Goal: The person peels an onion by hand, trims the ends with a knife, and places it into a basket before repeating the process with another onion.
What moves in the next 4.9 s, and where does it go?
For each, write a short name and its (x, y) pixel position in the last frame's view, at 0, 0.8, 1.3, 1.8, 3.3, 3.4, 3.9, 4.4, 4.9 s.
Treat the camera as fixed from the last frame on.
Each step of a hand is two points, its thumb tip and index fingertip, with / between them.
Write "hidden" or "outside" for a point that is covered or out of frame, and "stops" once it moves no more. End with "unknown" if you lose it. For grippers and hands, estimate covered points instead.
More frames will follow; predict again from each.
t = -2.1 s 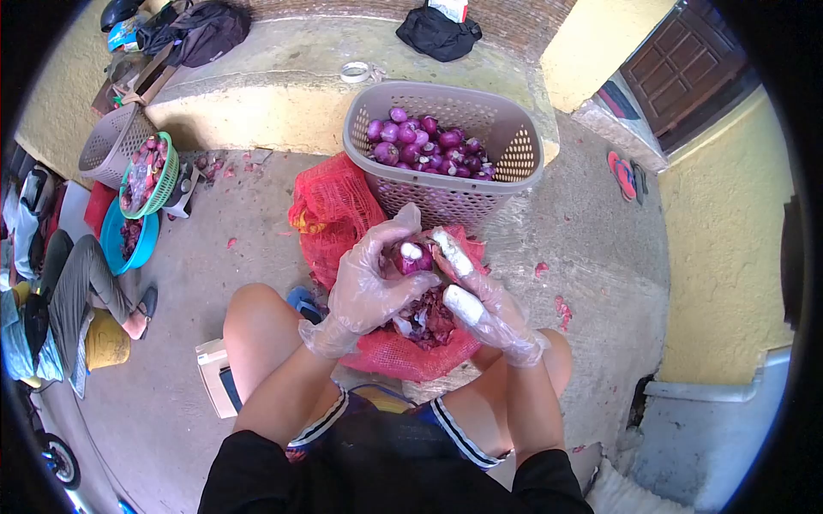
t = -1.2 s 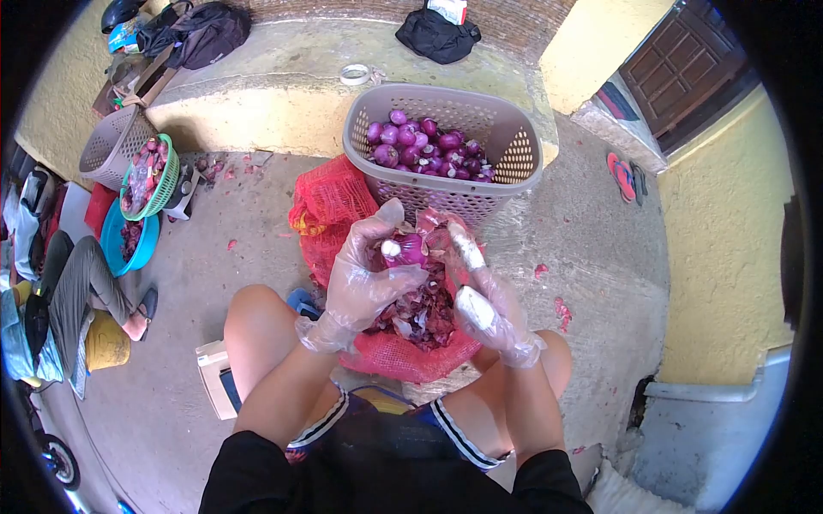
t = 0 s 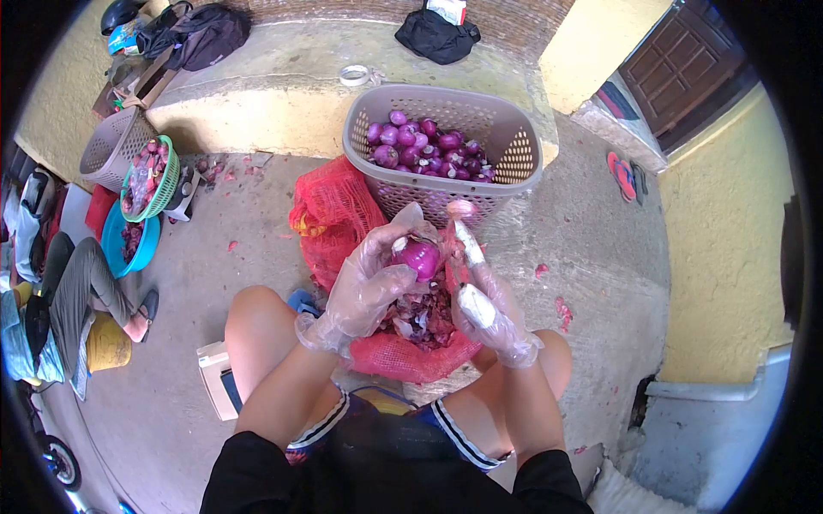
red onion: (415, 258) (406, 252) (386, 241) (392, 256) (405, 266) stops
small knife: hidden (436, 250) hidden hidden hidden hidden (424, 264) stops
left hand: (410, 272)/(409, 221) (416, 265)/(411, 227) (402, 266)/(388, 217) (412, 284)/(398, 232) (418, 290)/(404, 244) (416, 290)/(403, 243) (413, 285)/(402, 238) (416, 286)/(399, 236) (422, 295)/(397, 246)
right hand: (460, 282)/(449, 246) (442, 273)/(434, 236) (433, 272)/(436, 227) (426, 296)/(434, 233) (503, 264)/(487, 229) (470, 288)/(475, 234) (429, 294)/(426, 259) (439, 297)/(445, 239) (434, 288)/(422, 283)

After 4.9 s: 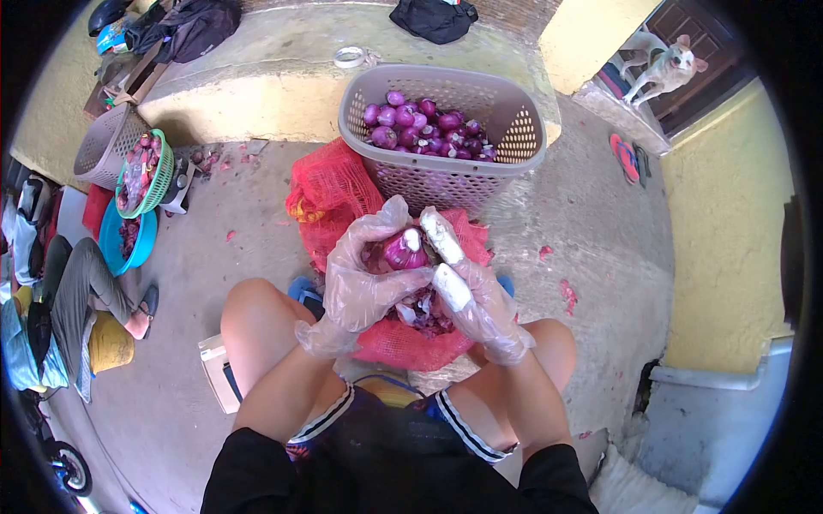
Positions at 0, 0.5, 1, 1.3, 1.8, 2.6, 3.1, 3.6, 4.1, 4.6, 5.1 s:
red onion: (405, 249) (406, 244) (406, 242) (402, 239) (412, 245) (411, 247) (392, 239) (390, 250) (392, 248) (377, 245) (384, 304)
small knife: (431, 251) (448, 239) (440, 240) (435, 241) (445, 235) (446, 236) (445, 253) (450, 294) (434, 295) (437, 302) (445, 300)
left hand: (425, 280)/(398, 228) (405, 258)/(399, 213) (408, 256)/(402, 215) (408, 252)/(401, 213) (401, 250)/(402, 209) (400, 244)/(399, 213) (374, 223)/(385, 204) (385, 231)/(392, 212) (387, 234)/(392, 215) (396, 246)/(385, 213) (419, 310)/(405, 259)
right hand: (438, 273)/(425, 267) (454, 261)/(449, 215) (440, 278)/(440, 225) (438, 270)/(434, 219) (458, 252)/(441, 218) (453, 254)/(442, 217) (458, 275)/(448, 231) (445, 311)/(447, 268) (438, 310)/(430, 274) (445, 315)/(430, 282) (441, 312)/(432, 282)

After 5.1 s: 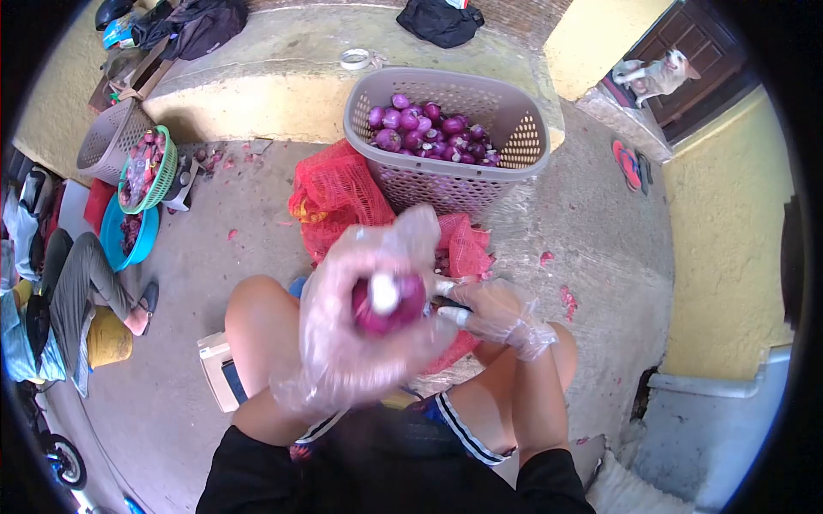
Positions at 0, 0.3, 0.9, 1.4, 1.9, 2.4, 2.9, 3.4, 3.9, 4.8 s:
red onion: (388, 302) (402, 244) (416, 87) hidden hidden hidden hidden hidden hidden hidden
red onion: hidden hidden hidden hidden hidden hidden hidden hidden (378, 227) (415, 256)
small knife: (447, 302) (439, 300) (436, 298) (430, 297) (432, 286) (432, 287) (434, 284) (440, 281) (431, 258) (432, 242)
left hand: (423, 309)/(411, 258) (422, 256)/(399, 212) (411, 107)/(398, 89) (347, 213)/(339, 209) (362, 217)/(366, 213) (368, 224)/(362, 219) (356, 233)/(348, 217) (365, 219)/(361, 219) (370, 205)/(383, 197) (390, 221)/(432, 234)
right hand: (443, 314)/(435, 284) (440, 313)/(434, 281) (435, 316)/(433, 281) (430, 312)/(429, 277) (438, 303)/(442, 267) (433, 307)/(444, 274) (433, 303)/(441, 272) (440, 300)/(447, 267) (437, 279)/(451, 221) (432, 267)/(427, 254)

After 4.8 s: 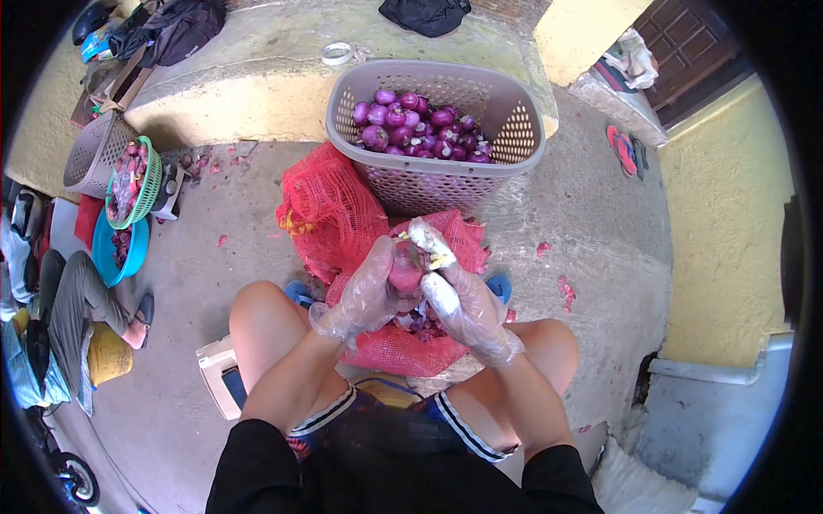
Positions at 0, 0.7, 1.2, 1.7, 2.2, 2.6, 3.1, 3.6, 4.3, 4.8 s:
red onion: (405, 270) (402, 258) (413, 266) (398, 252) (394, 241) (415, 267) (414, 262) (414, 270) (399, 253) (426, 281)
small knife: (422, 256) (422, 250) (425, 250) (439, 275) (451, 299) (431, 260) (435, 258) (433, 256) (460, 268) (449, 308)
left hand: (377, 235)/(422, 244) (415, 259)/(416, 230) (429, 268)/(424, 231) (394, 248)/(400, 212) (387, 230)/(392, 211) (402, 244)/(427, 230) (407, 251)/(414, 222) (398, 244)/(431, 253) (410, 270)/(415, 236) (440, 302)/(434, 260)
right hand: (423, 284)/(418, 268) (438, 275)/(433, 242) (438, 269)/(425, 242) (471, 247)/(462, 220) (445, 309)/(464, 236) (438, 288)/(457, 224) (434, 282)/(432, 270) (437, 272)/(432, 238) (454, 284)/(452, 239) (440, 321)/(455, 292)

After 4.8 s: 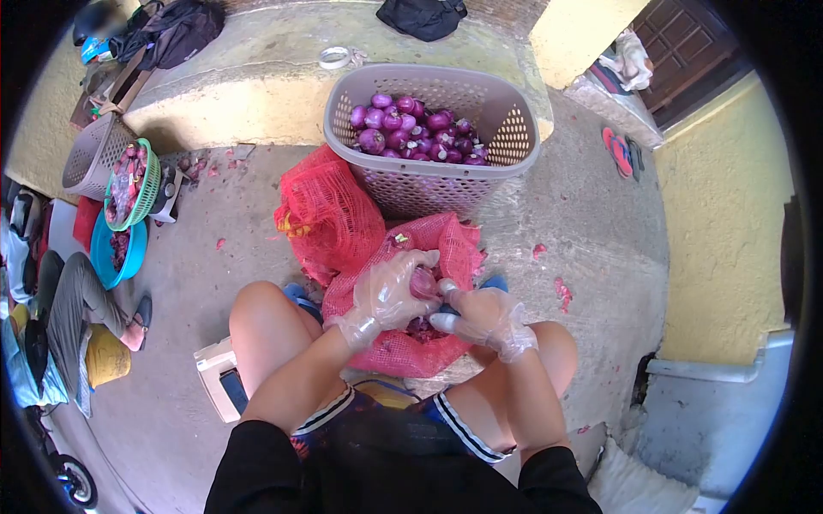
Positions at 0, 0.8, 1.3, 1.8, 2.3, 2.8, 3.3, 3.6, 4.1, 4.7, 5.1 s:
red onion: (422, 281) (408, 249) (402, 243) (405, 246) (406, 246) (392, 234) (394, 235) (391, 239) (400, 247) stops
small knife: (445, 307) (444, 269) (434, 261) (434, 263) (430, 263) (426, 272) (425, 268) (425, 272) (433, 257) (426, 261) (445, 255)
left hand: (436, 302)/(430, 260) (420, 279)/(413, 213) (410, 270)/(407, 214) (414, 276)/(411, 224) (414, 274)/(408, 223) (398, 247)/(391, 212) (387, 235)/(388, 208) (392, 241)/(387, 227) (401, 250)/(398, 225) stops
right hand: (436, 320)/(451, 292) (451, 289)/(446, 247) (449, 279)/(430, 256) (447, 275)/(430, 284) (441, 283)/(424, 274) (429, 288)/(418, 256) (427, 289)/(417, 272) (424, 294)/(428, 248) (439, 286)/(440, 237) (434, 285)/(427, 241) (439, 280)/(449, 224)

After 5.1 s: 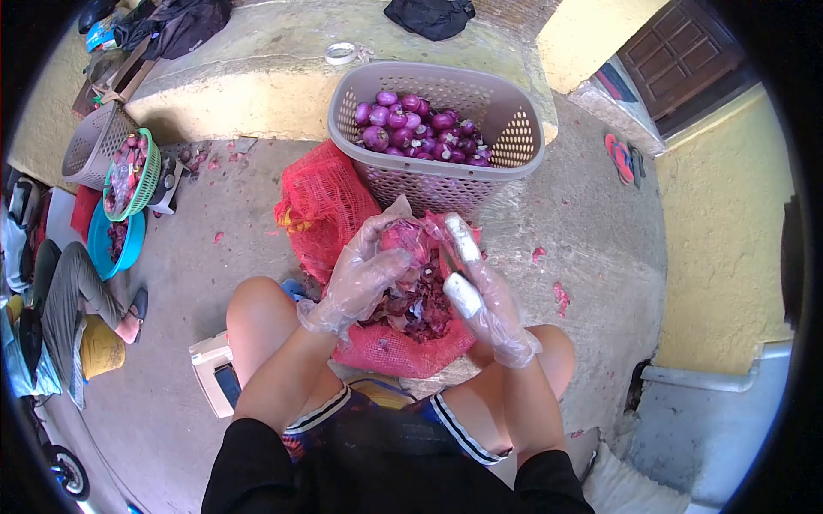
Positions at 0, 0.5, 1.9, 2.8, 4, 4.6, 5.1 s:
small knife: (450, 256) hidden (429, 246) (438, 244) (458, 241) (451, 248) (445, 253)
left hand: (404, 254)/(401, 220) (412, 267)/(407, 210) (427, 278)/(412, 221) (424, 280)/(411, 208) (410, 282)/(410, 224) (408, 258)/(398, 215) (406, 252)/(408, 211)
right hand: (444, 281)/(456, 224) (434, 287)/(449, 225) (433, 281)/(430, 236) (439, 285)/(442, 228) (451, 268)/(459, 221) (454, 264)/(452, 238) (438, 271)/(441, 226)

